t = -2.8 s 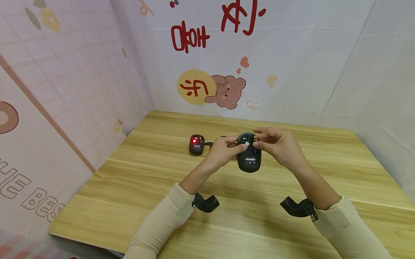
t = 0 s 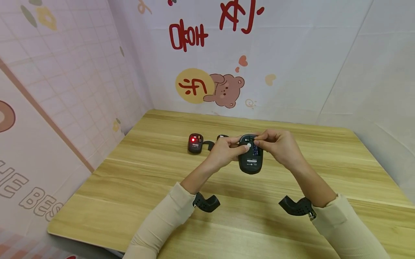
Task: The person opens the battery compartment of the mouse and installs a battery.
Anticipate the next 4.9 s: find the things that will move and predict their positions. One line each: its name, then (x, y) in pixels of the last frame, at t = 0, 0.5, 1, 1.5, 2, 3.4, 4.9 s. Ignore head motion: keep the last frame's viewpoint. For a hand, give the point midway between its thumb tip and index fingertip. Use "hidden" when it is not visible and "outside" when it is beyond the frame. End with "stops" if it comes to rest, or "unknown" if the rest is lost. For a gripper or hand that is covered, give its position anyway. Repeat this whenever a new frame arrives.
dark green wireless mouse: (250, 154) (252, 154) (254, 154) (264, 147) (265, 145) (259, 150) (259, 150)
left hand: (250, 142) (251, 142) (253, 142) (263, 136) (265, 137) (258, 148) (257, 146)
right hand: (256, 143) (257, 142) (258, 140) (271, 130) (292, 132) (288, 136) (273, 150)

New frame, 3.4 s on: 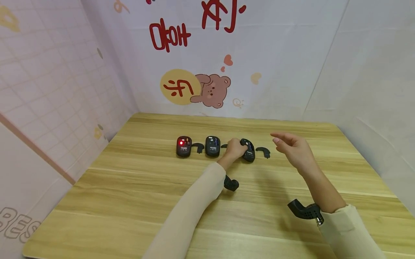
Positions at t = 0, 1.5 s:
right hand: (274, 136) (260, 151)

